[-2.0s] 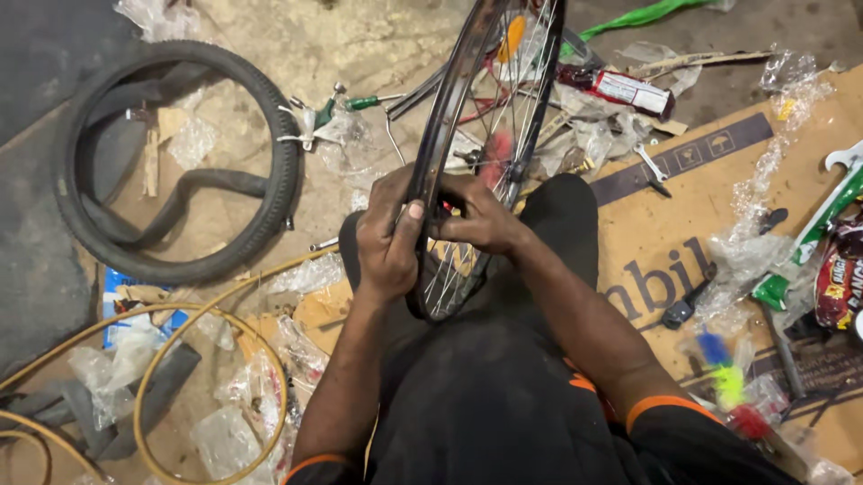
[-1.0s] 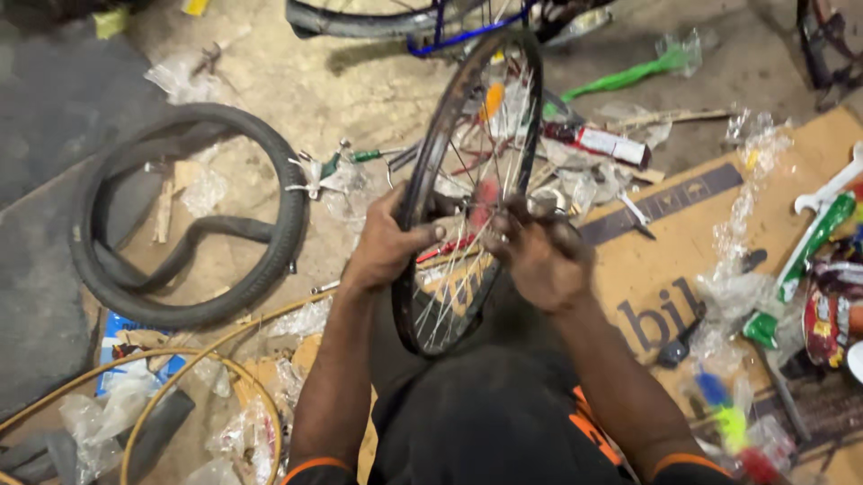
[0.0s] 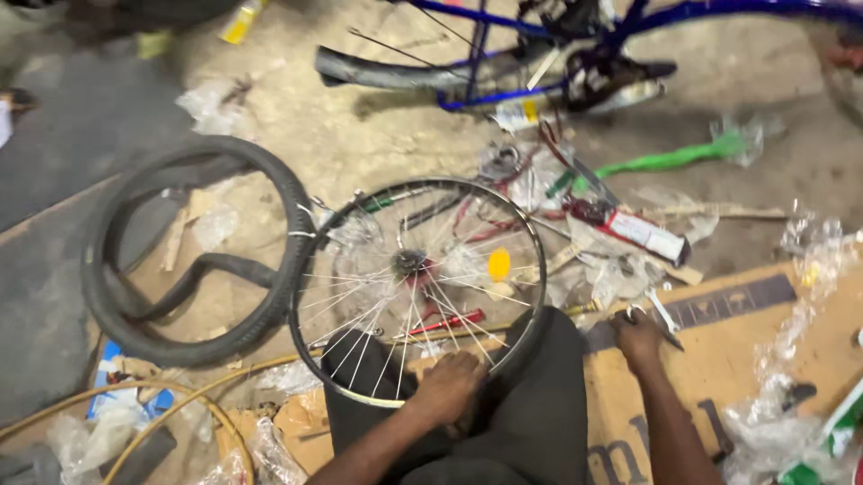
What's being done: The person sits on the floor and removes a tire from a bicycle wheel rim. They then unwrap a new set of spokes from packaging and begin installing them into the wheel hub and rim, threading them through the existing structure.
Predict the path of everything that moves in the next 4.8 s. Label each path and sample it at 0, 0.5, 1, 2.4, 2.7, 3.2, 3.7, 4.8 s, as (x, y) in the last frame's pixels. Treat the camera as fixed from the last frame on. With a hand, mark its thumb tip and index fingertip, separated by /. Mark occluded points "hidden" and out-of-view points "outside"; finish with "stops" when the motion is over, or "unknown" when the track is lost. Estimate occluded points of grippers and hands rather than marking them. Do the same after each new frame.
black-rimmed spoked bicycle wheel: (417, 287) (405, 283) (407, 274) (422, 262) stops
red plastic spoke packet: (628, 230) (597, 205) (583, 201) (413, 428) (425, 446) (448, 475) (455, 446) (445, 410)
left hand: (471, 386)/(482, 367) (406, 367)/(389, 341) (428, 337)/(413, 313) (454, 333)/(477, 320) (484, 333)/(496, 334) (502, 361)/(517, 372) (475, 360)/(480, 357) (466, 356)/(494, 375)
right hand: (608, 313)/(611, 311) (599, 231)/(605, 208) (594, 241)/(605, 232) (484, 338)/(483, 330) (512, 331)/(523, 322) (545, 313)/(538, 305) (635, 281)/(639, 284) (513, 259)/(511, 254)

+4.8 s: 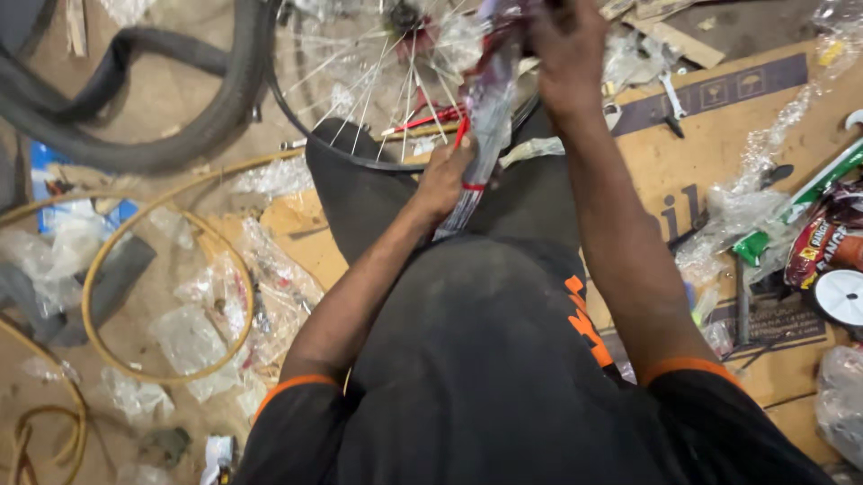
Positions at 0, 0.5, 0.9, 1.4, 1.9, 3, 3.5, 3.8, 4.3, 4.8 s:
red plastic spoke packet: (488, 115) (481, 122) (471, 126) (478, 122) (522, 116) (669, 122) (657, 31) (618, 45) (617, 44) (630, 49)
left hand: (466, 136)/(492, 163) (492, 157)/(490, 134) (482, 150)/(481, 134) (457, 113)/(486, 110) (512, 97)/(519, 114) (687, 54)/(685, 64) (629, 6)/outside outside outside (654, 13)/outside
right hand: outside (513, 115)/(482, 79) (488, 123)/(487, 97) (478, 105)/(490, 101) (552, 100)/(557, 76) (775, 42)/(780, 47) outside outside (622, 44)/(635, 15) (690, 9)/(684, 11)

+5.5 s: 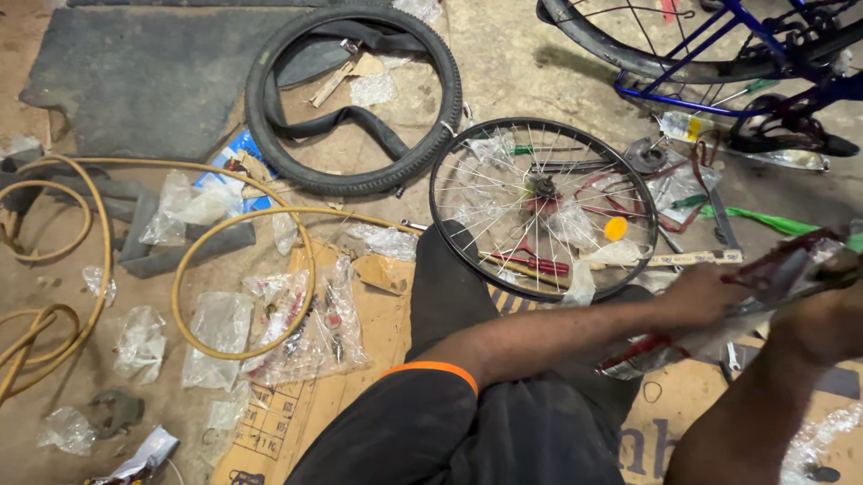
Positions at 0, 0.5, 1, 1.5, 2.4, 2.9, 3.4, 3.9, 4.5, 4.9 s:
red plastic spoke packet: (728, 299) (720, 282) (707, 304) (736, 298) (743, 330) (699, 299) (725, 317) (750, 314) (712, 309) (703, 308)
bundle of silver spokes: hidden hidden outside hidden hidden (837, 351) outside outside (825, 369) outside
left hand: (756, 298)/(770, 290) (717, 283)/(720, 280) (718, 274)/(730, 281) (720, 270)/(734, 290) (738, 313)/(742, 314) (700, 258)/(715, 257) (718, 288)/(735, 288) (758, 304)/(750, 306) (707, 273)/(744, 267) (704, 277)/(719, 273)
right hand: (847, 280)/(817, 291) (762, 261)/(757, 256) outside (757, 279)/(787, 278) (845, 312)/(839, 304) (850, 338)/(830, 327) outside outside (773, 314)/(769, 306) (781, 296)/(781, 297)

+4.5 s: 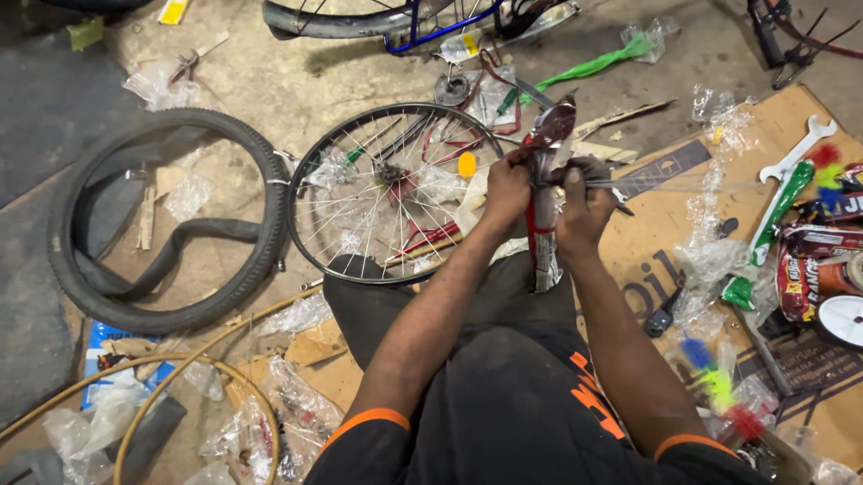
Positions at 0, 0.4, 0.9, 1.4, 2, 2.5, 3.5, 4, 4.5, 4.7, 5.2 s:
black-rimmed spoked bicycle wheel: (396, 193) (396, 193) (396, 193) (396, 193) (396, 193) (396, 193) (396, 193) (396, 193) (396, 193) (396, 193) (412, 172)
red plastic spoke packet: (545, 191) (542, 193) (549, 188) (540, 175) (516, 169) (534, 168) (573, 176) (573, 177) (579, 168) (595, 161) (618, 194)
bundle of silver spokes: (627, 185) (644, 126) (617, 161) (596, 166) (574, 187) (620, 152) (650, 151) (677, 147) hidden hidden hidden
left hand: (522, 167)/(541, 145) (525, 170)/(534, 159) (536, 168)/(543, 165) (531, 168)/(535, 151) (503, 153)/(512, 155) (514, 158)/(520, 162) (553, 161)/(559, 166) (550, 162)/(555, 170) (582, 151)/(580, 154) (578, 185)/(565, 168) (414, 179)/(403, 183)
right hand: (572, 170)/(567, 166) (572, 151)/(573, 152) (667, 138)/(644, 140) (593, 154)/(585, 156) (577, 164)/(566, 167) (589, 154)/(585, 148) (667, 128)/(648, 129) (725, 122)/(710, 120) (579, 200)/(578, 197) (592, 203)/(602, 196) (651, 234)/(650, 243)

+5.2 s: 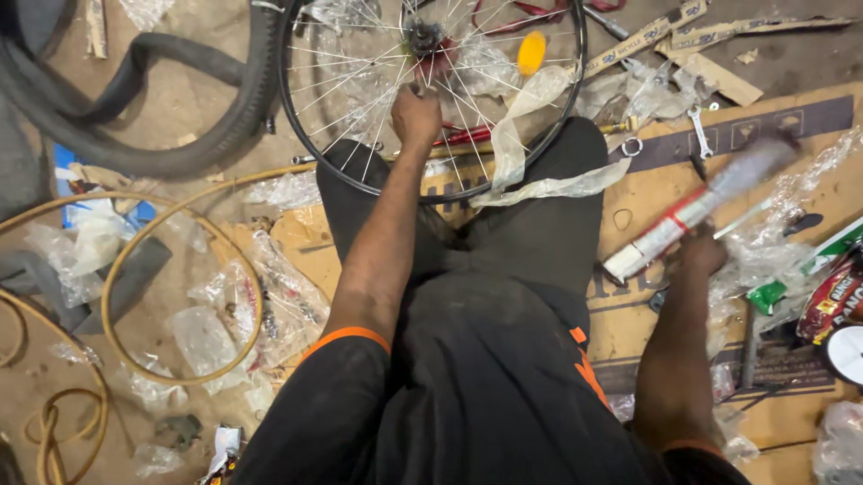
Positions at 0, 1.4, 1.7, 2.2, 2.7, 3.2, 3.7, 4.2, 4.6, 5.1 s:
black-rimmed spoked bicycle wheel: (431, 57) (491, 88) (469, 88) (527, 103) (518, 106) (496, 98) stops
red plastic spoke packet: (701, 205) (693, 240) (695, 154) stops
bundle of silver spokes: hidden hidden hidden (806, 241) (590, 147) (418, 163) (393, 111) (415, 119) (446, 121) (411, 139)
left hand: (431, 85)/(417, 84) (426, 139)/(422, 128) (418, 125)/(410, 117) (466, 130)/(455, 118) (466, 151)/(452, 129) (445, 197)/(438, 157) (416, 145)/(420, 146) (422, 142)/(430, 150) (453, 141)/(446, 120) (416, 122)/(428, 104)
right hand: (706, 212)/(699, 220) (666, 231)/(673, 229) (647, 224)/(655, 225) outside/(829, 235) (586, 131)/(579, 123) (480, 204)/(478, 181) (449, 192)/(445, 173) (487, 189)/(490, 181) (472, 182)/(479, 167) (570, 178)/(563, 155)

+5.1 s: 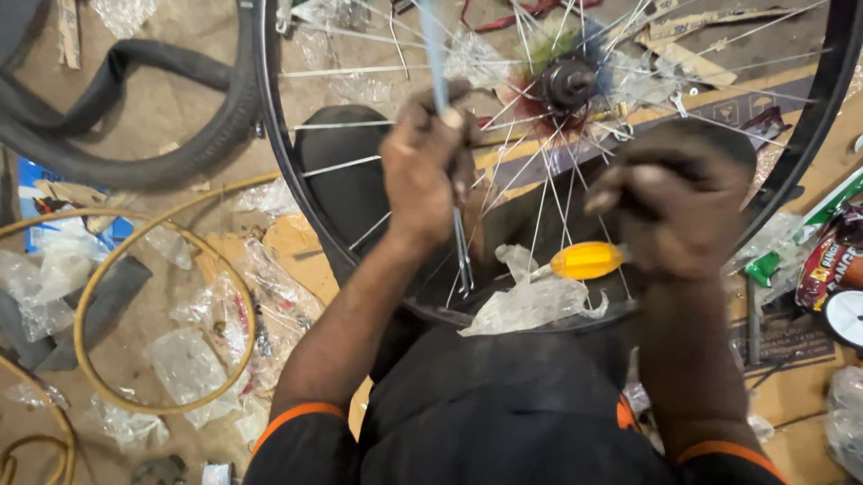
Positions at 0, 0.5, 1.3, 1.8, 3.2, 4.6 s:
bundle of silver spokes: (446, 135) (427, 102) (460, 114) (457, 113) (472, 97) (558, 86)
single silver spoke: (647, 189) (758, 87) (714, 41) (717, 41) (612, 25) hidden
left hand: (454, 115)/(462, 94) (438, 95)/(445, 66) (473, 103)/(473, 86) (470, 102)/(469, 81) (498, 77)/(489, 71) (586, 84)/(549, 94)
right hand: (634, 168)/(627, 143) (804, 133)/(827, 81) (797, 65)/(785, 45) (764, 28)/(743, 9) (604, 17)/(599, 26) (565, 116)/(585, 71)

